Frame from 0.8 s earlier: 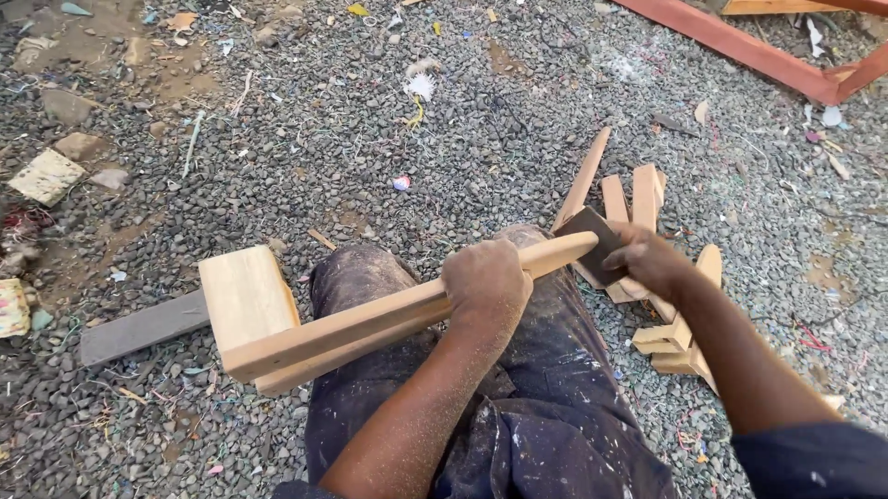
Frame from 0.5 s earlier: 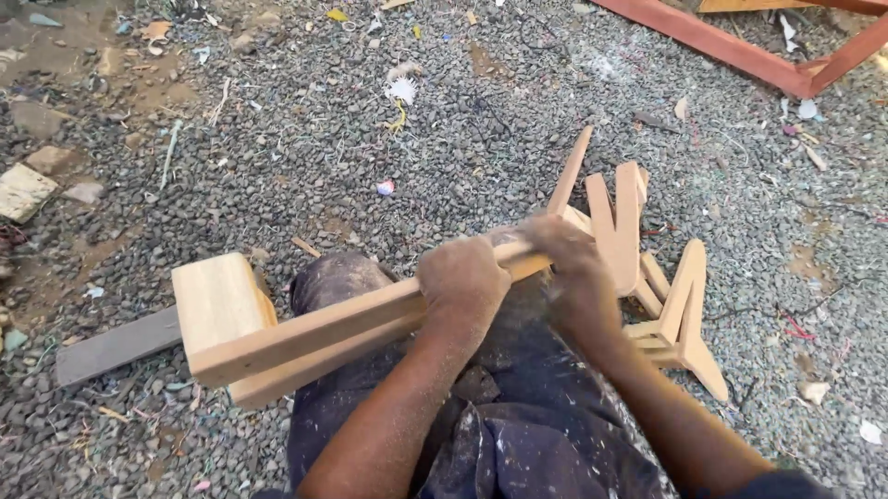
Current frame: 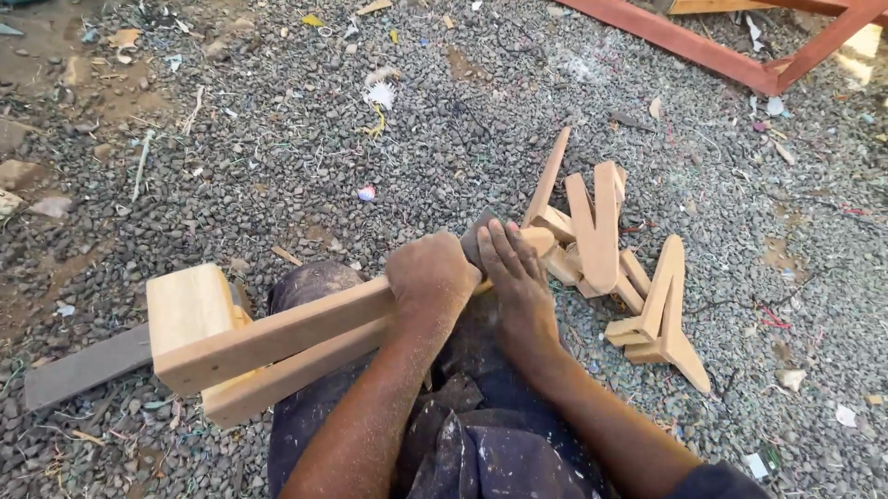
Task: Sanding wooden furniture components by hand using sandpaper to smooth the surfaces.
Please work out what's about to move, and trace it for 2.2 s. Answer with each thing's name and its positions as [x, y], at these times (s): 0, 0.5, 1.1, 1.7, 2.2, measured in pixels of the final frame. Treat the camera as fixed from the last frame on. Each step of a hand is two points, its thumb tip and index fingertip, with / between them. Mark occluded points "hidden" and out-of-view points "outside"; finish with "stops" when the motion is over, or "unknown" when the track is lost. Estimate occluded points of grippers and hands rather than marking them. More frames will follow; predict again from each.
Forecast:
dark sandpaper piece: [486, 238] [504, 234] [498, 231] [539, 226] [542, 228]
right hand: [496, 290]/[478, 233] [502, 274]/[495, 222] [528, 261]/[491, 231] [562, 227]/[521, 228] [578, 241]/[533, 229]

